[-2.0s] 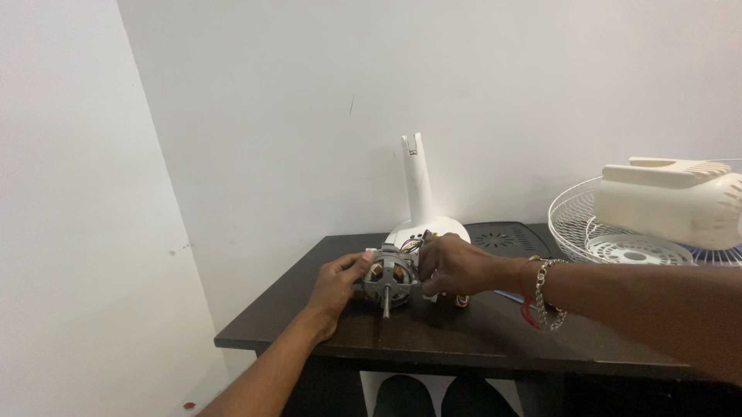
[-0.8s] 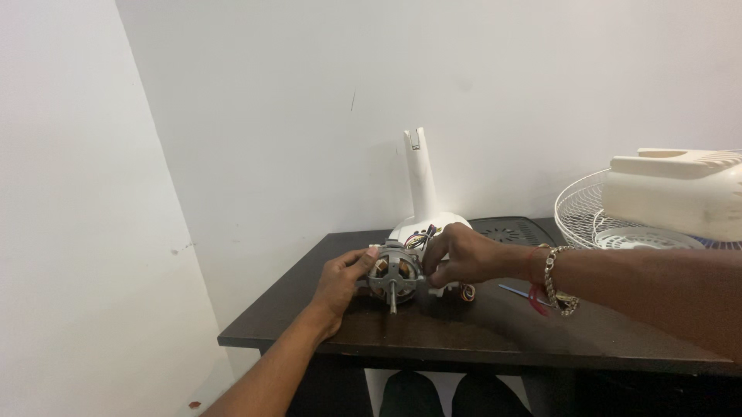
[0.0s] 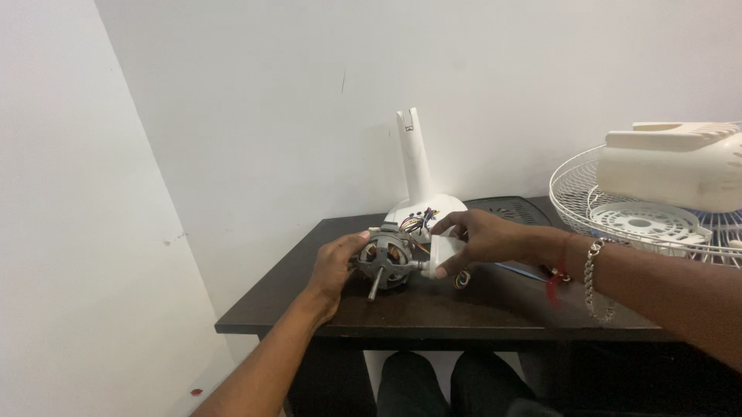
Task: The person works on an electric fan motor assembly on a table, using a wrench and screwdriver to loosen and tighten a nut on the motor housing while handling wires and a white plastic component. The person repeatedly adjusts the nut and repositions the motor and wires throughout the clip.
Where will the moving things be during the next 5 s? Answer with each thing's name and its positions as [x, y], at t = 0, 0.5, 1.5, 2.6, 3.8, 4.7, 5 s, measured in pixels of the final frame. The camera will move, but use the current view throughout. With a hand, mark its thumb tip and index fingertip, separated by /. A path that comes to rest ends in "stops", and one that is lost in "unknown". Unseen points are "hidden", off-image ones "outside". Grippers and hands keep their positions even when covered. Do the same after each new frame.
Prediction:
white plastic neck bracket with wires: [444, 254] [436, 242] [437, 251] [436, 249] [421, 205] [388, 206] [381, 207]
left hand: [365, 236]/[378, 248] [355, 241]/[368, 230] [371, 242]/[353, 237] [371, 244]/[354, 227] [387, 246]/[347, 214] [395, 281]/[354, 238] [387, 280]/[359, 227]
right hand: [442, 276]/[437, 235] [434, 261]/[432, 244] [464, 247]/[464, 240] [455, 235]/[456, 242] [420, 215]/[425, 210] [398, 210]/[394, 196] [389, 211]/[379, 193]

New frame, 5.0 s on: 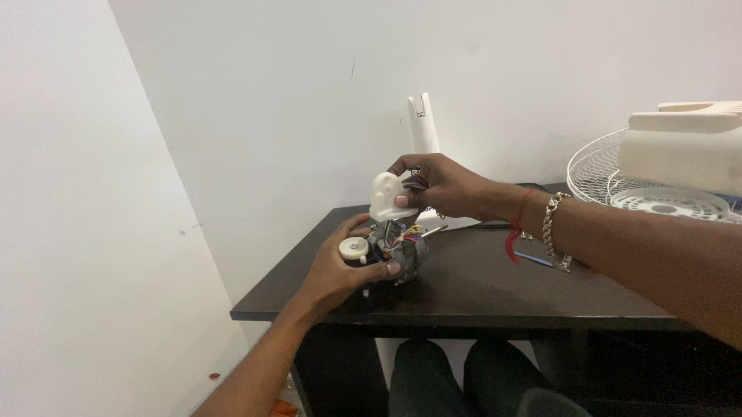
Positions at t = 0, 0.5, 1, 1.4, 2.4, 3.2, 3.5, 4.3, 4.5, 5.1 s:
grey metal fan motor: [385, 251] [378, 246] [375, 244] [377, 242] [381, 240] [371, 225] [377, 222] [382, 220] [382, 233] [369, 234]
white plastic neck bracket with wires: [390, 197] [377, 194] [378, 192] [378, 191] [388, 191] [419, 197] [424, 213] [429, 216] [432, 223] [423, 248]
flat brass-coloured wrench-like link: hidden hidden [549, 222] [530, 218] [460, 202] [455, 219] [453, 226] [462, 226] [466, 226] [480, 233]
left hand: [397, 272]/[368, 218] [392, 260]/[361, 222] [393, 255]/[361, 225] [394, 254]/[357, 224] [400, 265]/[361, 222] [397, 238]/[357, 185] [404, 243]/[370, 198] [400, 246]/[374, 195] [398, 263]/[384, 209] [374, 274]/[376, 211]
right hand: [398, 202]/[388, 183] [406, 196]/[404, 158] [544, 199]/[540, 196] [542, 226]/[531, 221] [453, 159]/[448, 168] [428, 201]/[432, 185] [445, 223]/[446, 210] [447, 226]/[453, 214] [449, 226]/[455, 213] [446, 264]/[445, 255]

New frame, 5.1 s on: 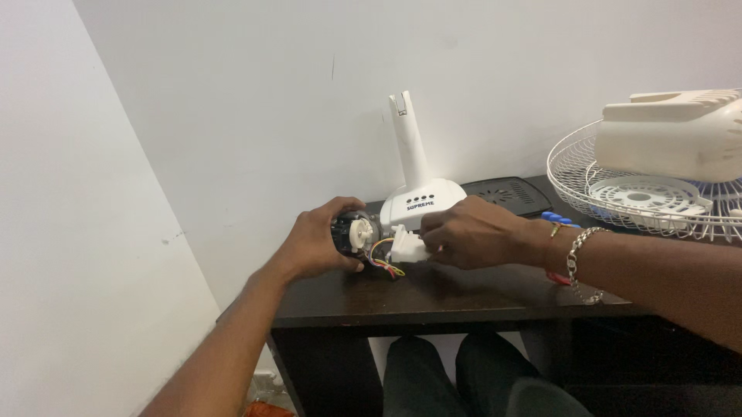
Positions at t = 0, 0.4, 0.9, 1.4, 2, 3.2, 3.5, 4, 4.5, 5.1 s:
grey metal fan motor: [355, 234] [351, 236] [350, 244] [350, 244] [357, 248] [360, 227] [366, 243] [378, 242] [388, 242] [392, 245]
white plastic neck bracket with wires: [408, 246] [401, 254] [401, 244] [401, 244] [411, 253] [405, 182] [398, 191] [420, 197] [425, 198] [431, 204]
flat brass-coloured wrench-like link: [463, 228] [474, 232] [485, 238] [509, 252] stops
left hand: [361, 273]/[360, 210] [351, 275]/[364, 216] [350, 275]/[351, 219] [352, 273]/[348, 220] [360, 287]/[362, 227] [342, 190]/[350, 210] [342, 209]/[355, 219] [365, 204]/[368, 223] [382, 208]/[376, 232] [389, 206]/[383, 230]
right hand: [431, 260]/[431, 251] [412, 248]/[423, 243] [447, 229]/[442, 227] [460, 250]/[468, 243] [396, 220]/[404, 227] [381, 143]/[410, 186] [398, 166]/[415, 201] [412, 223]/[422, 230] [417, 219]/[420, 229] [419, 226]/[423, 228]

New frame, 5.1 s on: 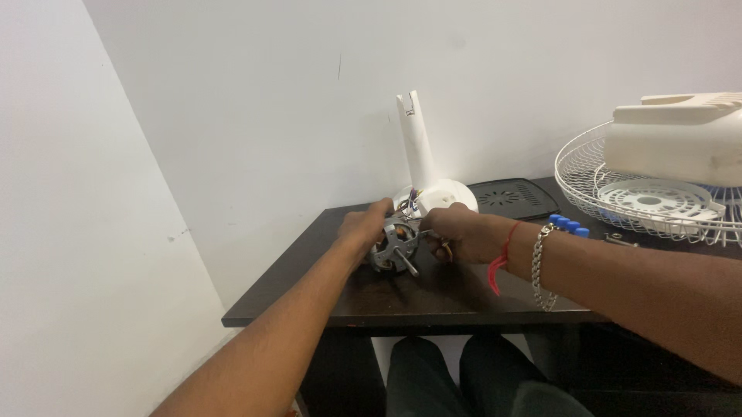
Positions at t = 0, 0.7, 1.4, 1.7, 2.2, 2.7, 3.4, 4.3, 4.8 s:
white plastic neck bracket with wires: [434, 204] [434, 198] [437, 198] [436, 200] [441, 219] [440, 223] [446, 228] hidden hidden
left hand: [390, 205]/[385, 229] [388, 203]/[382, 228] [390, 205]/[382, 227] [391, 205]/[385, 229] [394, 204]/[387, 228] [399, 203]/[390, 223] [415, 202]/[396, 220] [412, 200]/[401, 215] [409, 205]/[404, 215]
right hand: [421, 225]/[425, 227] [420, 221]/[443, 214] [428, 223]/[457, 209] [434, 235]/[444, 205] [433, 240]/[426, 228] [439, 238]/[429, 231] [440, 246]/[439, 239] [441, 250]/[442, 246] [434, 250]/[441, 247]

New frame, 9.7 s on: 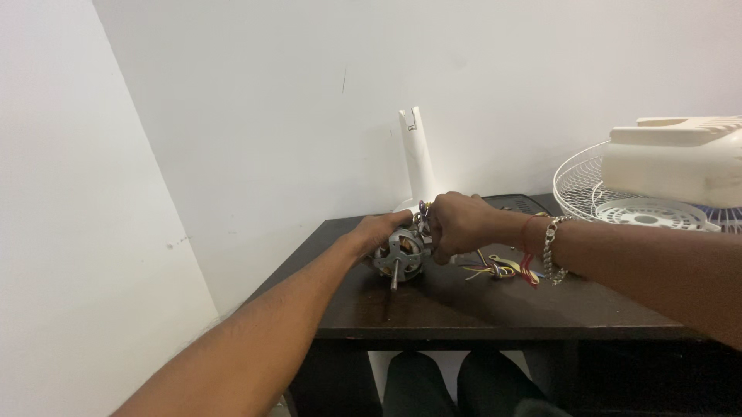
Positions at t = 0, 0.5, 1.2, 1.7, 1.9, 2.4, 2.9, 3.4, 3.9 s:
grey metal fan motor: [399, 254] [399, 255] [400, 254] [398, 254] [398, 255] [396, 254] [361, 252] [369, 254] [369, 254]
flat brass-coloured wrench-like link: [514, 268] [514, 268] [514, 268] [514, 268] [514, 268] [514, 268] [491, 252] [474, 222] [470, 221]
left hand: [412, 216]/[412, 229] [414, 215]/[412, 228] [411, 220]/[409, 232] [408, 219]/[409, 233] [409, 220]/[410, 230] [397, 221]/[398, 237] [364, 222]/[364, 234] [401, 209]/[393, 190] [452, 195]/[449, 197]
right hand: [441, 261]/[444, 252] [442, 263]/[447, 254] [435, 257]/[451, 255] [436, 256]/[442, 251] [453, 259]/[456, 253] [454, 216]/[458, 210] [500, 245]/[481, 235] [490, 217]/[479, 210] [467, 214]/[466, 207]

